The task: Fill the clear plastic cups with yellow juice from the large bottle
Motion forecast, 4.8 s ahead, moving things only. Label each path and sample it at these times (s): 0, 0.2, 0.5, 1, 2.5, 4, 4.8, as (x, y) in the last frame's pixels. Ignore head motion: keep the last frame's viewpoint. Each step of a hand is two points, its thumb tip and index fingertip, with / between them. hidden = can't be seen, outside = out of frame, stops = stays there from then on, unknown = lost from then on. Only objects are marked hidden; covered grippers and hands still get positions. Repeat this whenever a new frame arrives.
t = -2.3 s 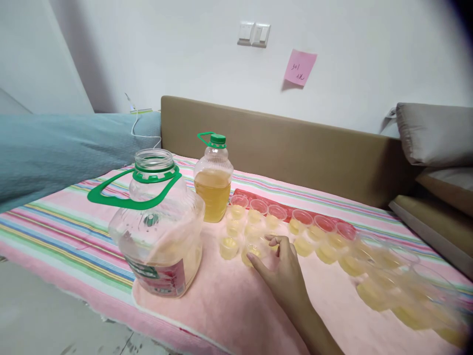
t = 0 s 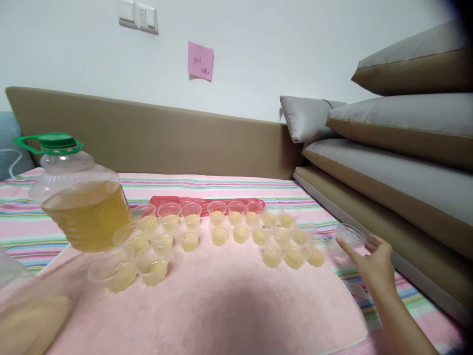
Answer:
stack of clear plastic cups: (346, 243) (347, 243) (385, 246) (270, 275) (249, 291) (352, 250) (363, 263)
empty clear plastic cup: hidden hidden hidden hidden (197, 268) (226, 284) (228, 284)
right hand: (336, 238)/(368, 238) (336, 239)/(366, 240) (358, 238)/(411, 240) (267, 292)/(293, 260) (250, 305)/(267, 271) (339, 244)/(374, 249) outside/(271, 353)

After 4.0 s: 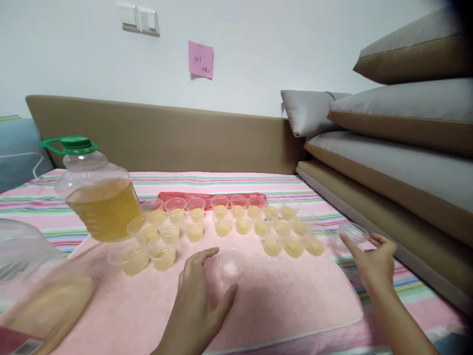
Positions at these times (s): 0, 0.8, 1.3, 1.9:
stack of clear plastic cups: (350, 240) (356, 248) stops
left hand: (229, 280)/(215, 253) outside unknown
right hand: (338, 234)/(373, 239) (275, 334)/(265, 321) unknown

